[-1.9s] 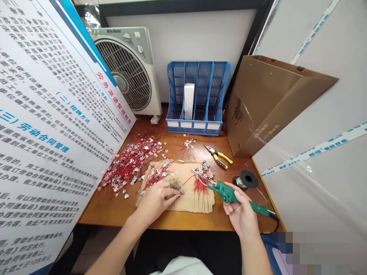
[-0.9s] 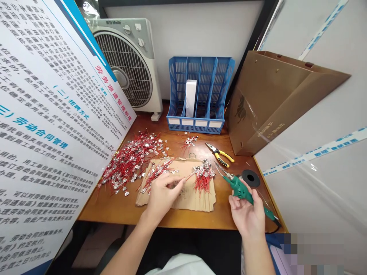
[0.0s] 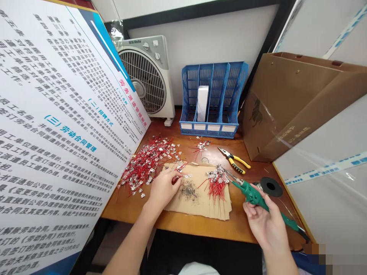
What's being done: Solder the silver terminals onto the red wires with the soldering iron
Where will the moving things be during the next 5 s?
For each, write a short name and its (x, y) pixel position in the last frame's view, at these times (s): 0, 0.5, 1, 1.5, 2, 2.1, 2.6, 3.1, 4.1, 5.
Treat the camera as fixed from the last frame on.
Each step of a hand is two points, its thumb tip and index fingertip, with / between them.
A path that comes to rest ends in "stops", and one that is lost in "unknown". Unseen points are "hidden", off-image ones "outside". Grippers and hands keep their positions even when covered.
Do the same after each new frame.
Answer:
green soldering iron: (255, 198) (256, 198) (256, 198) (253, 198) (247, 202) (246, 203) (240, 209) (239, 210) (232, 209) (232, 210)
red wire with silver terminal: (183, 176) (183, 174) (188, 184) (192, 195) (188, 191) (189, 192) (195, 193) stops
left hand: (178, 178)/(180, 179) (179, 175)/(180, 179) (185, 184)/(185, 188) (189, 196)/(190, 198) (183, 193)/(187, 195) (184, 194)/(188, 196) (190, 196)/(195, 194) (189, 195)/(196, 185) stops
right hand: (262, 192)/(252, 186) (262, 192)/(251, 185) (263, 192)/(252, 185) (259, 194)/(250, 186) (251, 196)/(243, 189) (249, 197)/(241, 190) (241, 202)/(234, 193) (238, 204)/(231, 197) (232, 203)/(225, 198) (233, 205)/(225, 199)

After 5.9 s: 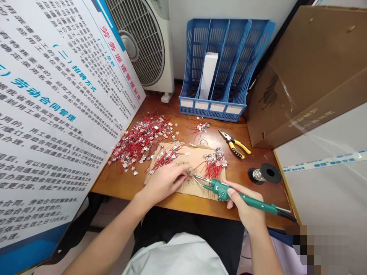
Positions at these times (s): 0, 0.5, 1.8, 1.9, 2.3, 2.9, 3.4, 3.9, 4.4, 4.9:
green soldering iron: (226, 192) (226, 192) (226, 192) (226, 192) (230, 192) (240, 188) (242, 187) (228, 192) (227, 193) (225, 195)
right hand: (228, 187)/(221, 181) (228, 187)/(221, 181) (228, 188)/(220, 180) (229, 188)/(220, 180) (231, 188)/(225, 181) (242, 184)/(236, 177) (245, 184)/(236, 177) (229, 187)/(221, 181) (228, 188)/(220, 182) (227, 193)/(220, 186)

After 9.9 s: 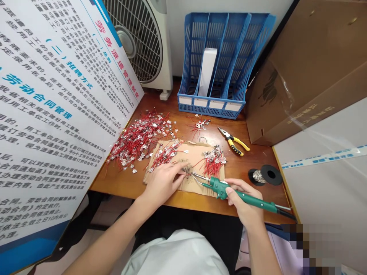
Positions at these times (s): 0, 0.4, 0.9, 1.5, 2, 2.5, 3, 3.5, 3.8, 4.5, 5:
green soldering iron: (224, 189) (225, 189) (226, 189) (238, 184) (241, 183) (245, 182) (246, 183) (245, 182) (246, 182) (251, 176) (251, 171)
red wire with silver terminal: (188, 173) (188, 172) (187, 173) (188, 173) (188, 172) (189, 172) (189, 172) (190, 173) (190, 172) (191, 167) (210, 159)
left hand: (182, 174)/(187, 165) (183, 174)/(187, 165) (183, 174)/(187, 165) (179, 174)/(186, 166) (180, 173)/(186, 166) (181, 172)/(187, 167) (181, 171)/(188, 166) (182, 171)/(188, 167) (183, 172)/(189, 167) (186, 167)/(189, 162) (205, 162)/(209, 156)
right hand: (225, 187)/(222, 182) (225, 186)/(222, 182) (227, 186)/(225, 180) (240, 180)/(236, 175) (245, 178)/(238, 174) (250, 178)/(243, 173) (250, 177)/(243, 173) (249, 177)/(243, 172) (251, 177)/(244, 173) (269, 177)/(250, 169) (267, 175)/(253, 167)

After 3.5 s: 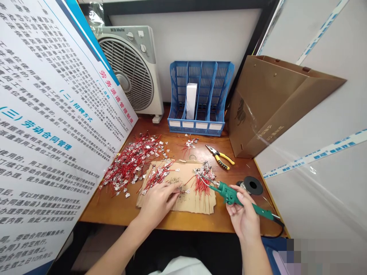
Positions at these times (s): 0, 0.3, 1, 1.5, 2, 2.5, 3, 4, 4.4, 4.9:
green soldering iron: (233, 196) (234, 196) (237, 190) (236, 185) (230, 184) (231, 185) (230, 186) (220, 203) (217, 205) (223, 202)
red wire with silver terminal: (183, 192) (183, 191) (184, 186) (201, 176) hidden hidden hidden hidden hidden hidden
red wire with silver terminal: hidden hidden hidden hidden hidden (154, 180) (155, 180) (180, 192) (179, 194) (182, 191)
left hand: (176, 191)/(181, 186) (177, 191)/(182, 186) (179, 187)/(181, 181) (196, 180)/(200, 173) (154, 183)/(157, 180) (153, 181)/(155, 185) (153, 180)/(154, 184) (174, 193)/(174, 197) (174, 194)/(175, 198) (173, 190)/(175, 193)
right hand: (236, 191)/(231, 187) (237, 191)/(231, 188) (251, 189)/(236, 183) (248, 188)/(238, 181) (243, 187)/(235, 181) (242, 187)/(234, 181) (242, 187)/(233, 181) (220, 199)/(215, 193) (217, 201)/(212, 196) (224, 197)/(219, 191)

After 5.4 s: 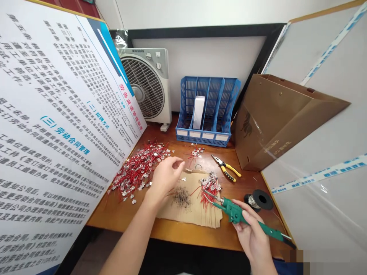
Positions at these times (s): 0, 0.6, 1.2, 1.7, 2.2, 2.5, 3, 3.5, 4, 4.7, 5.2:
green soldering iron: (237, 213) (237, 210) (238, 211) (237, 211) (237, 210) (230, 219) (222, 221) stops
red wire with silver terminal: hidden (180, 177) (170, 177) (174, 197) (176, 201) (183, 206) stops
left hand: (182, 163)/(184, 162) (178, 177)/(180, 179) (167, 177)/(167, 179) (173, 203)/(170, 208) (169, 205)/(172, 207) (176, 206)/(176, 211) (178, 206)/(179, 211) stops
right hand: (241, 208)/(234, 201) (240, 206)/(233, 199) (240, 206)/(234, 199) (240, 206)/(233, 198) (240, 206)/(234, 199) (231, 213)/(224, 205) (222, 216)/(216, 209) (222, 214)/(216, 209) stops

